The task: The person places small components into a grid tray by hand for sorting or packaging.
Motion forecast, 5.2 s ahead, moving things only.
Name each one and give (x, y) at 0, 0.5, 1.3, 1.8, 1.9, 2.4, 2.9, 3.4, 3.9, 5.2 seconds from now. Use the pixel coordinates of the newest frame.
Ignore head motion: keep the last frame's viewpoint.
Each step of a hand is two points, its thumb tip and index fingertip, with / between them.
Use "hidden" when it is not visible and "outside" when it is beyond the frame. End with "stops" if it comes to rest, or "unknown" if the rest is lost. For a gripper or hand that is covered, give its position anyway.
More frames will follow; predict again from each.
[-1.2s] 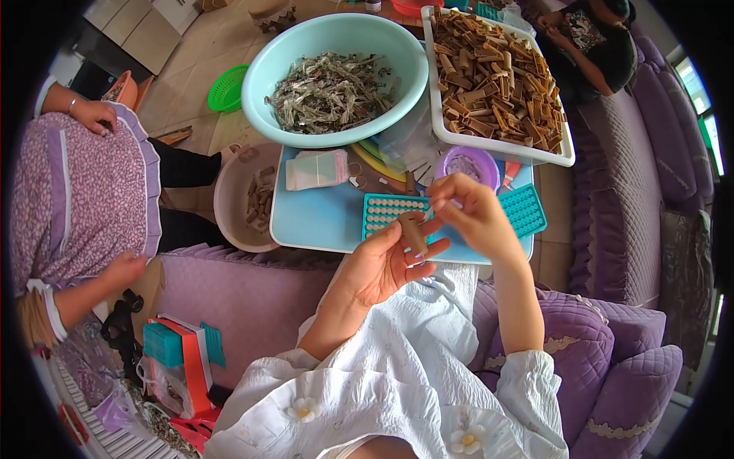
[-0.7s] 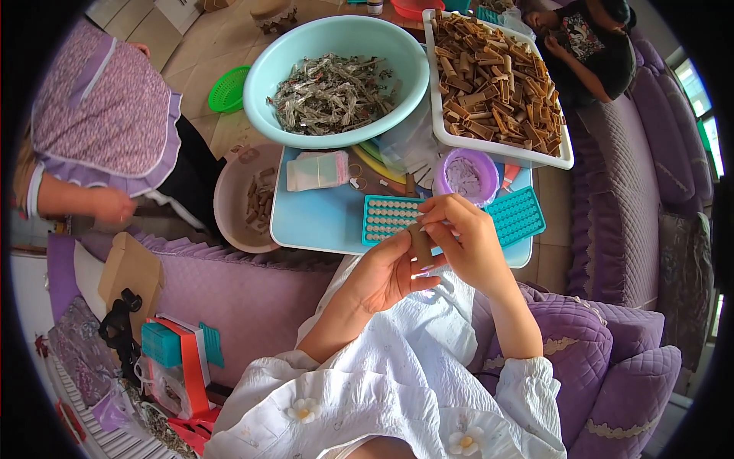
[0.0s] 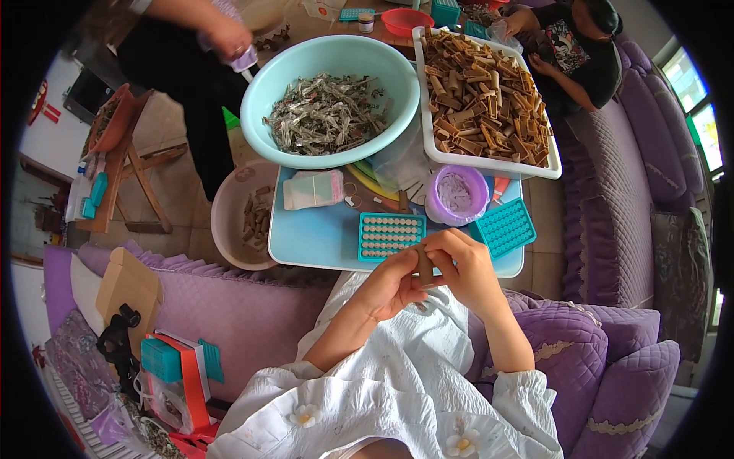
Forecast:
small brown cardboard tube: (424, 266) (420, 269) (417, 273) (409, 254) (410, 265) (427, 255) (434, 282) (435, 280) (431, 269) hidden
left hand: (411, 248)/(432, 256) (406, 252)/(430, 261) (409, 259)/(426, 248) (418, 265)/(399, 230) (421, 270)/(411, 242) (424, 289)/(404, 248) (453, 321)/(454, 247) (448, 305)/(444, 261) (453, 293)/(440, 240) (268, 226)/(270, 227)
right hand: (434, 253)/(434, 250) (433, 259)/(430, 250) (428, 261)/(426, 254) (447, 242)/(437, 253) (439, 255)/(419, 268) (442, 247)/(430, 229) (419, 280)/(414, 269) (419, 291)/(419, 276) (417, 277)/(417, 253) (446, 78)/(448, 67)

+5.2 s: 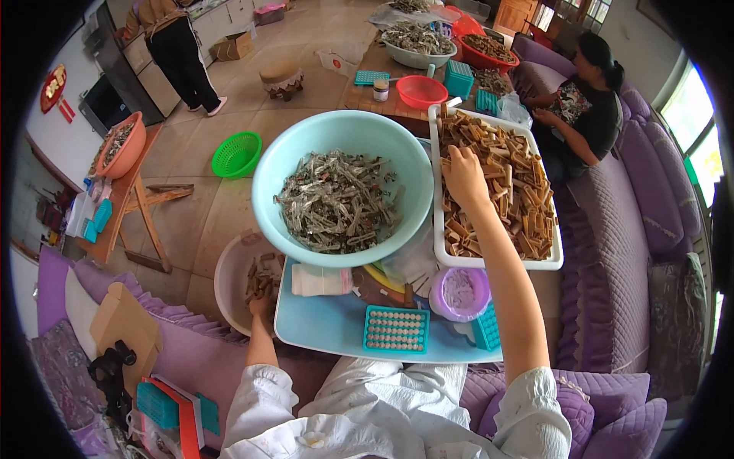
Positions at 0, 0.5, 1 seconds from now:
left hand: (258, 295)/(259, 295) (214, 217)/(211, 214) (368, 185)/(367, 184)
right hand: (445, 162)/(448, 150) (440, 153)/(442, 149) (491, 250)/(500, 251)

